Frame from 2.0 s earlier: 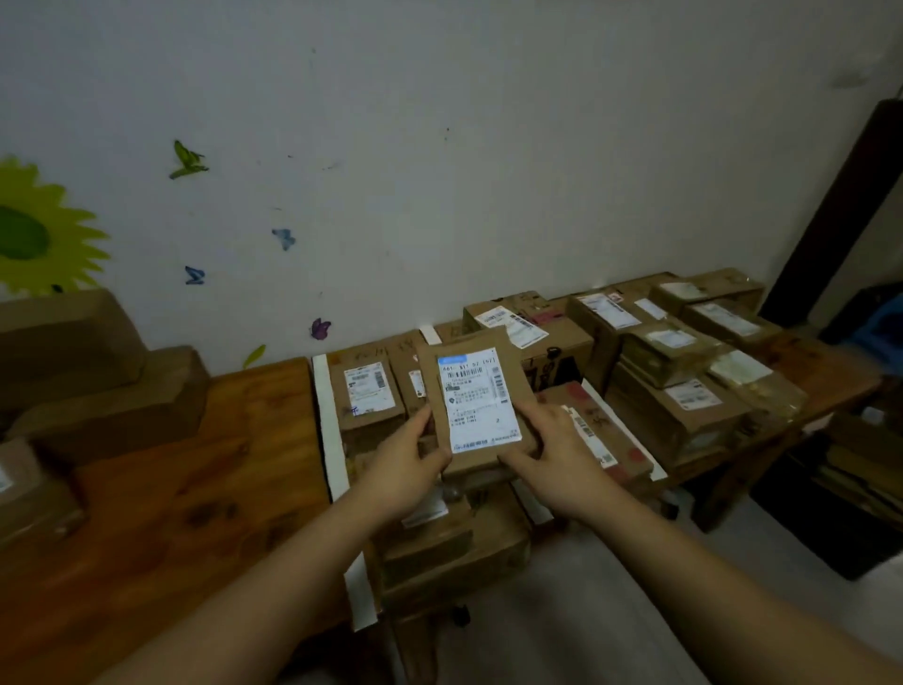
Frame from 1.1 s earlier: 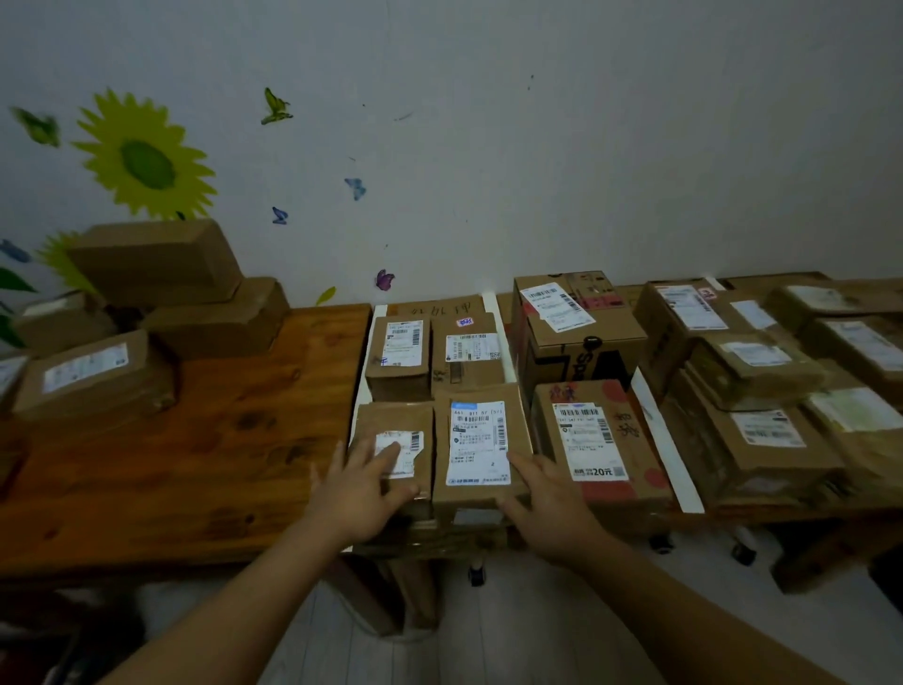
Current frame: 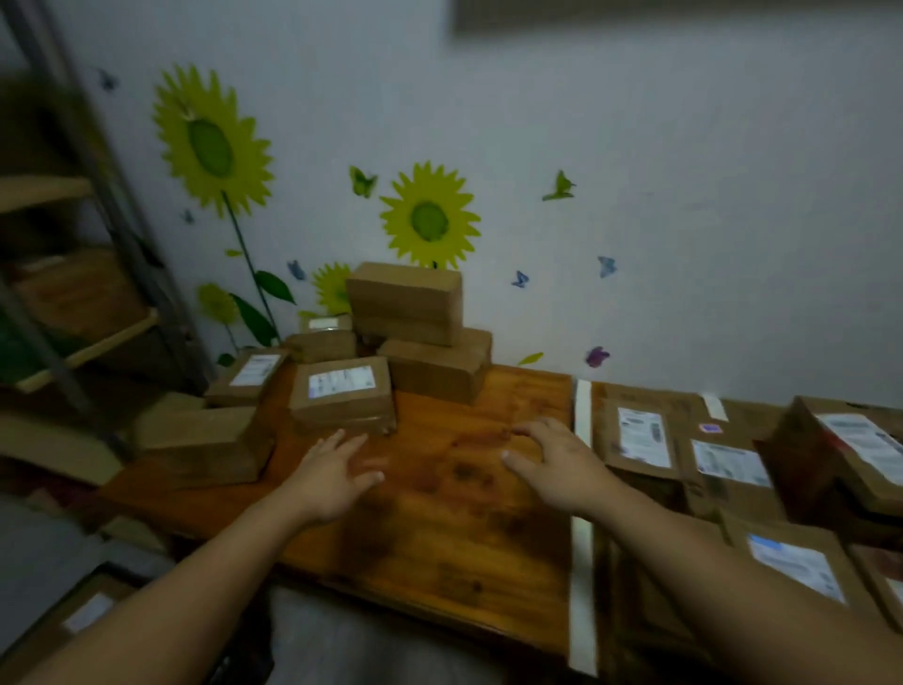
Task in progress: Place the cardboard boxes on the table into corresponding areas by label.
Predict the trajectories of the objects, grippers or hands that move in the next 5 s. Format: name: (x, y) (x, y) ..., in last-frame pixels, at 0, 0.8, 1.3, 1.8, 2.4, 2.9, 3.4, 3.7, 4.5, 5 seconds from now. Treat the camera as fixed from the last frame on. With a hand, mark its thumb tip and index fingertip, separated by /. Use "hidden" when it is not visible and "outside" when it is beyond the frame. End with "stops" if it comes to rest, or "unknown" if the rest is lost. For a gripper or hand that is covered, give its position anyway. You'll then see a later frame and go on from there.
taped cardboard box with yellowish label: (206, 443) (232, 472) (274, 488) (367, 438) (471, 350) (508, 340) (634, 326) (764, 308) (725, 455) (731, 472)
left hand: (384, 465)/(364, 426) (184, 422)/(156, 402) (184, 406)/(193, 426) (247, 414)/(260, 400) (345, 371)/(314, 297) (405, 305)/(368, 260) (575, 359)/(569, 265) (742, 345)/(732, 254) (736, 463)/(725, 416) (753, 491)/(723, 434)
right hand: (498, 448)/(508, 423) (261, 415)/(271, 412) (228, 419)/(238, 417) (310, 407)/(344, 398) (432, 400)/(468, 351) (470, 376)/(501, 362) (639, 396)/(671, 335) (837, 372)/(855, 317) (781, 471)/(780, 444) (785, 493)/(779, 459)

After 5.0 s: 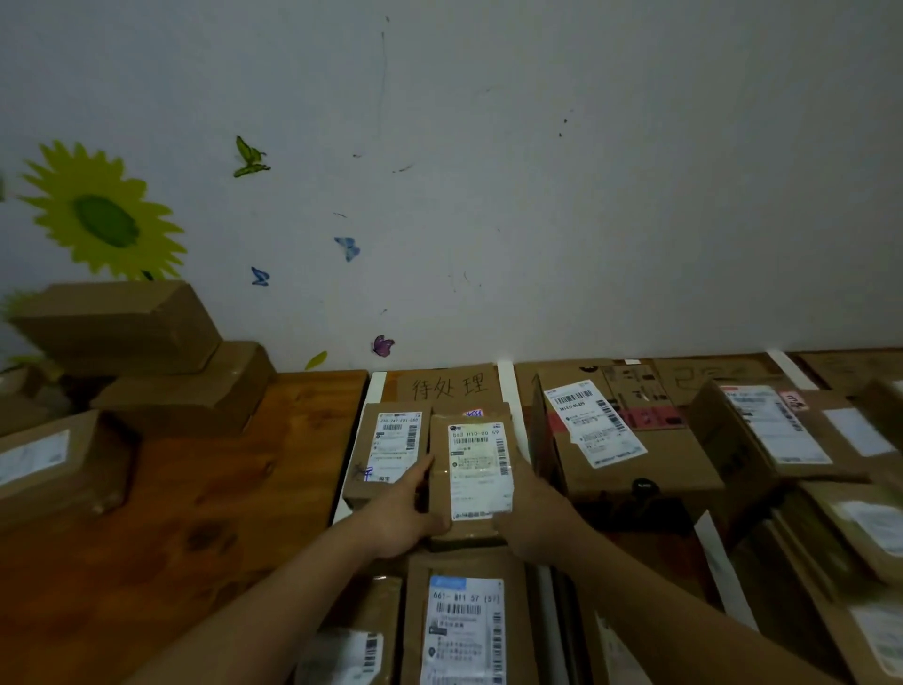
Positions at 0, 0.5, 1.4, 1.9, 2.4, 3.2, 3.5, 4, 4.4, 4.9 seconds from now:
taped cardboard box with yellowish label: (476, 473) (498, 466) stops
creased cardboard box with purple-cornered label: (56, 469) (56, 469) (52, 476) (77, 494) (80, 547) (12, 364) (29, 338) (31, 291) (138, 280) (315, 343)
left hand: (448, 522)/(437, 450) (124, 536)/(121, 474) outside outside outside outside outside outside outside (173, 392)/(167, 323)
right hand: (485, 513)/(495, 463) (200, 498)/(238, 437) (1, 466)/(46, 450) (11, 494)/(9, 501) outside/(12, 562) outside outside outside outside (232, 375)/(227, 336)

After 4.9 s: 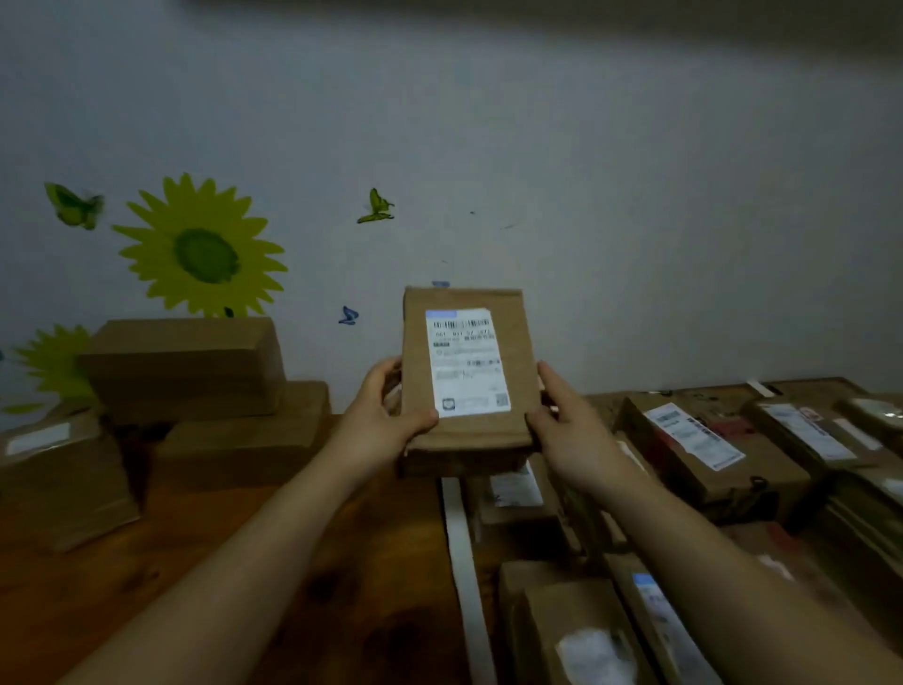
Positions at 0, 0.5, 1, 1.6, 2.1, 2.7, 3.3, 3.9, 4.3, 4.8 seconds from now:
creased cardboard box with purple-cornered label: (468, 373) (511, 470) (533, 487) (536, 477) stops
small narrow cardboard box with wraparound label and handwriting: (63, 477) (63, 477) (63, 477) (63, 477) (63, 477) (75, 475) (9, 497) (11, 417) (178, 450) (183, 420)
left hand: (441, 409)/(408, 349) (505, 500)/(469, 454) (533, 525)/(498, 476) (250, 492)/(231, 453) outside (29, 459)/outside outside outside outside/(22, 425) outside/(20, 368)
right hand: (521, 388)/(508, 356) (553, 490)/(544, 469) (569, 495)/(567, 467) (383, 469)/(394, 434) (109, 481)/(159, 448) (62, 446)/(81, 429) outside outside (181, 442)/(240, 382) (233, 461)/(228, 393)

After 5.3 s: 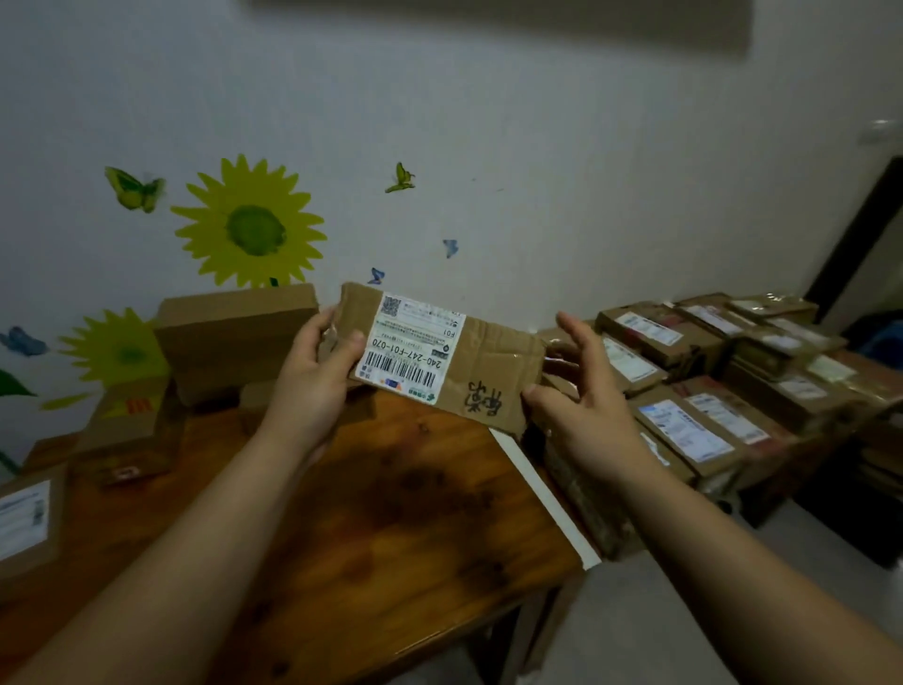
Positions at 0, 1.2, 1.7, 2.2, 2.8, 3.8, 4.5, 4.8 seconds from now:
small narrow cardboard box with wraparound label and handwriting: (437, 357) outside outside outside outside outside (892, 309) (897, 302)
left hand: (357, 333)/(350, 306) outside outside outside outside (881, 311)/(849, 296) (880, 347)/(858, 329) (876, 328)/(841, 313)
right hand: (521, 380)/(543, 318) outside outside outside outside outside (897, 337)/(872, 323) (883, 324)/(855, 311)

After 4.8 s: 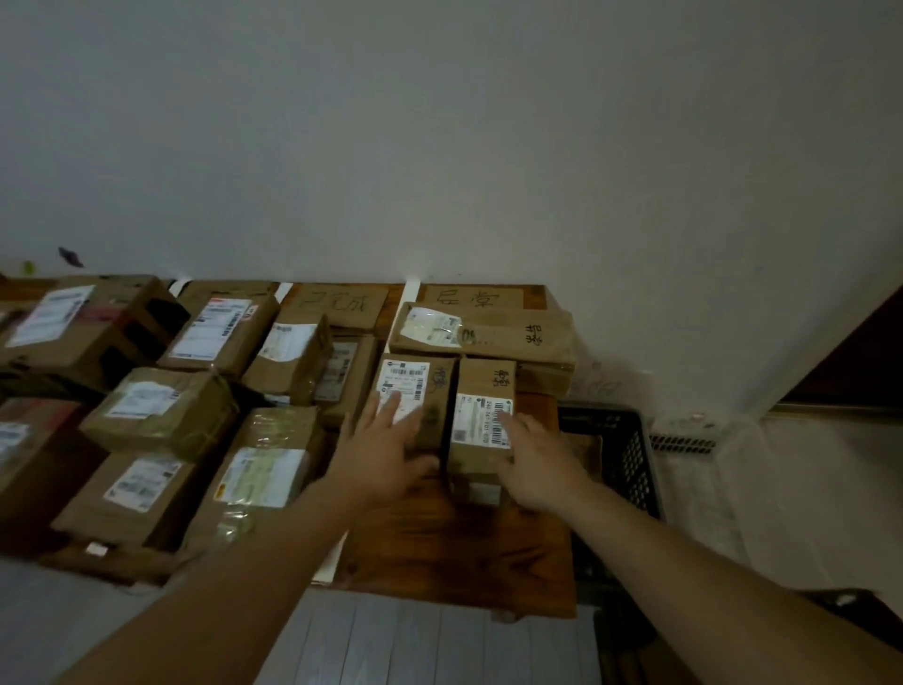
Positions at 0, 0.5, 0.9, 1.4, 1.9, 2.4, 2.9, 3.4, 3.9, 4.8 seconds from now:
small narrow cardboard box with wraparound label and handwriting: (483, 421) (467, 432) stops
left hand: (438, 452)/(422, 396) outside outside outside outside outside outside outside outside outside
right hand: (487, 451)/(498, 402) (97, 421)/(134, 374) outside outside outside outside outside outside outside outside

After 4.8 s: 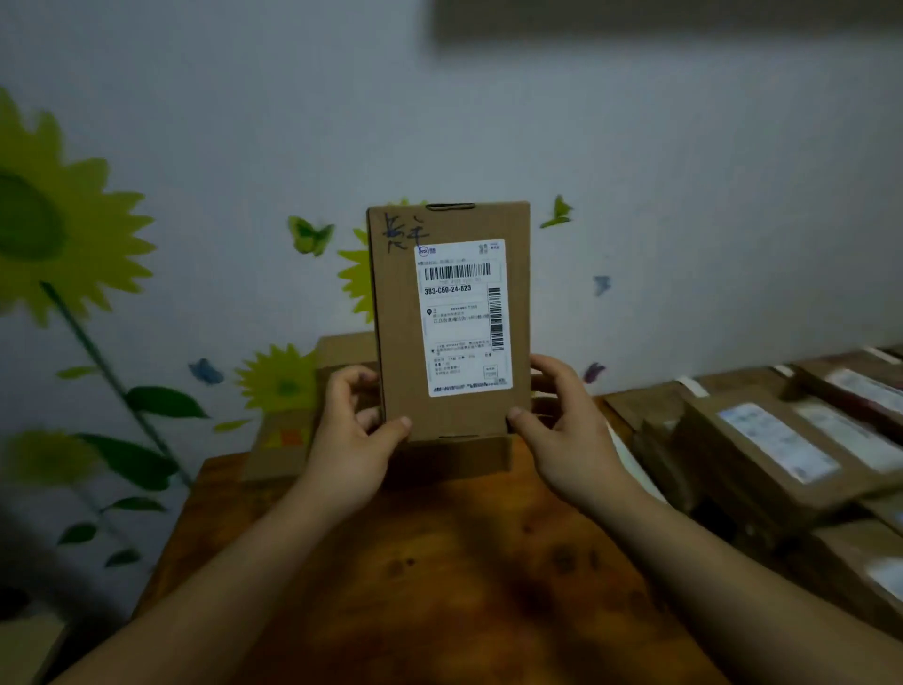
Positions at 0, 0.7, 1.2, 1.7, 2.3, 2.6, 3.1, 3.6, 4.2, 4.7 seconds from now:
flat cardboard box with white label and handwriting: (453, 321) outside outside outside outside outside outside outside hidden hidden
left hand: (406, 415)/(385, 381) (880, 497)/(845, 406) outside outside outside outside outside outside (627, 562)/(540, 523) (419, 402)/(370, 379)
right hand: (506, 405)/(518, 351) outside outside outside outside outside outside outside (765, 465)/(715, 426) (514, 364)/(504, 347)

